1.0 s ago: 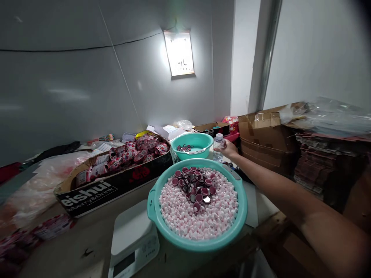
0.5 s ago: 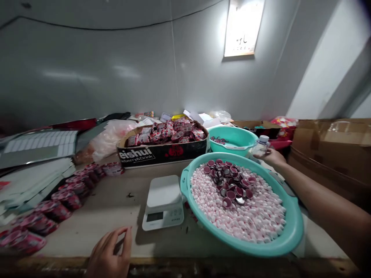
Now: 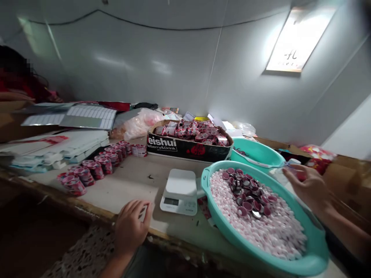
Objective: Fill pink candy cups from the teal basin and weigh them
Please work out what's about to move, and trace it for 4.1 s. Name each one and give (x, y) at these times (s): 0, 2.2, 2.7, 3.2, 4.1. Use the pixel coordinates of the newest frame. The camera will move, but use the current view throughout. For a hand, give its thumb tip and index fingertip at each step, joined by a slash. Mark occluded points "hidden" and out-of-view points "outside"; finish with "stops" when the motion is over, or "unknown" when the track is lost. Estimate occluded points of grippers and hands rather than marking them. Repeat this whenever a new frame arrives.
left hand: (150, 206)/(150, 205) (152, 215)/(150, 212) (144, 227)/(150, 210) (106, 211)/(109, 203) (121, 149)/(125, 151)

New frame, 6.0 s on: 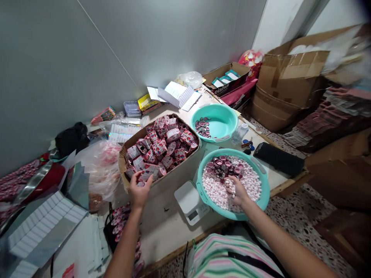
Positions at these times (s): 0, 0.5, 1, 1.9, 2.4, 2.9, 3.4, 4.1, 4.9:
pink printed candy cup: (147, 175) (202, 198) (217, 199) (226, 198) (227, 198) (227, 195) (226, 195) (227, 195) (222, 195)
handful of pink and white candies: (231, 188) (236, 188) (241, 187) (238, 189) (238, 189) (238, 190) (238, 190) (238, 191) hidden
left hand: (152, 175)/(143, 172) (203, 198)/(198, 191) (220, 205)/(219, 194) (232, 203)/(231, 192) (233, 203)/(229, 192) (234, 201)/(229, 191) (232, 199)/(229, 188) (233, 198)/(229, 188) (236, 200)/(224, 189)
right hand: (228, 176)/(227, 180) (232, 177)/(233, 179) (237, 174)/(238, 176) (236, 176)/(236, 180) (238, 176)/(237, 180) (238, 175)/(235, 179) (237, 174)/(234, 182) (239, 177)/(233, 185) (263, 170)/(259, 176)

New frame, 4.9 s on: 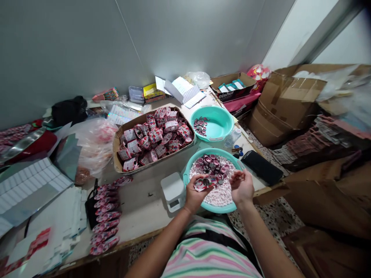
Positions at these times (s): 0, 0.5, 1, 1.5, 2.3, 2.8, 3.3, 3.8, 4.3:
pink printed candy cup: (203, 184) (202, 186) (190, 187) (193, 190) (206, 193) (206, 193) (209, 193) (208, 193) (193, 188)
left hand: (214, 190)/(206, 179) (210, 190)/(204, 181) (197, 191)/(190, 183) (199, 194)/(193, 186) (213, 197)/(210, 188) (212, 198)/(210, 188) (217, 200)/(211, 188) (216, 200)/(210, 188) (200, 193)/(192, 183)
right hand: (244, 169)/(239, 174) (219, 187)/(218, 191) (211, 198)/(211, 193) (211, 195)/(210, 196) (210, 193)/(206, 189) (209, 194)/(207, 193) (213, 187)/(214, 184) (213, 186)/(210, 188) (235, 176)/(229, 176)

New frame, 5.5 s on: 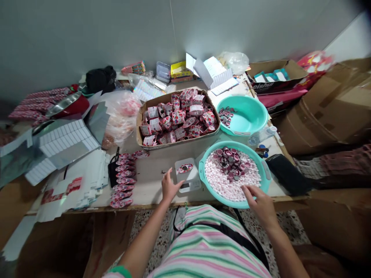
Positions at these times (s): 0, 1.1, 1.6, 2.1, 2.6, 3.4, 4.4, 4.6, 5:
left hand: (182, 181)/(172, 168) (172, 197)/(168, 191) (168, 196)/(166, 191) (162, 194)/(160, 190) (154, 200)/(154, 196) (147, 208)/(147, 205) (145, 211)/(147, 208) (145, 211)/(146, 208) (148, 208)/(149, 206)
right hand: (243, 189)/(242, 190) (223, 188)/(224, 185) (222, 186)/(221, 185) (225, 186)/(227, 185) (221, 189)/(225, 188) (184, 170)/(187, 169) (185, 170)/(184, 169) (186, 168)/(186, 167) (215, 175)/(217, 175)

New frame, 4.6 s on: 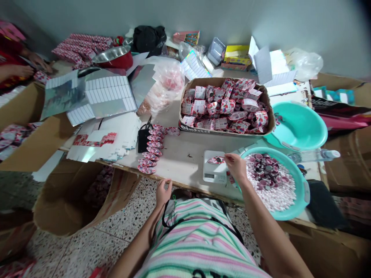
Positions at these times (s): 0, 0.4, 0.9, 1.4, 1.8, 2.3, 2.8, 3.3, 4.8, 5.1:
pink printed candy cup: (216, 160) (216, 160) (216, 160) (216, 160) (217, 158) (217, 158) (211, 160) (177, 168) hidden hidden
left hand: (171, 182)/(171, 181) (173, 181)/(173, 179) (175, 178)/(175, 177) (209, 165)/(208, 154) (219, 164)/(221, 152) (217, 163)/(218, 152) (212, 164)/(213, 158) (179, 170)/(177, 165) (195, 120)/(190, 117) (193, 119)/(187, 112)
right hand: (225, 158)/(223, 157) (255, 175)/(253, 175) (244, 183)/(246, 181) (249, 191)/(247, 189) (266, 192)/(263, 188) (260, 185)/(257, 182) (261, 190)/(259, 188) (263, 193)/(262, 194) (272, 187)/(271, 185) (274, 191)/(272, 189)

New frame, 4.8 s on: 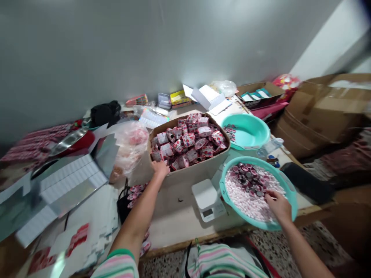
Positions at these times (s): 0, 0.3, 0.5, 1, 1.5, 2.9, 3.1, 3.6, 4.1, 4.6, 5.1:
pink printed candy cup: (158, 157) (157, 156) (156, 153) (181, 172) (231, 207) (258, 226) (258, 222) (271, 212) (275, 213) (272, 208) (274, 207)
handful of pink and white candies: hidden hidden hidden hidden hidden hidden hidden (274, 191) (277, 199) (279, 197) (279, 196)
left hand: (169, 166)/(165, 164) (168, 165)/(160, 161) (170, 166)/(160, 158) unknown
right hand: (265, 195)/(264, 193) (268, 200)/(266, 197) (268, 199)/(266, 197) (270, 189)/(268, 189) (273, 192)/(268, 191) (243, 194)/(249, 201) (248, 187)/(249, 192) (269, 179)/(271, 184) (276, 186)/(274, 189) (278, 187)/(275, 189) (276, 185)/(275, 188)

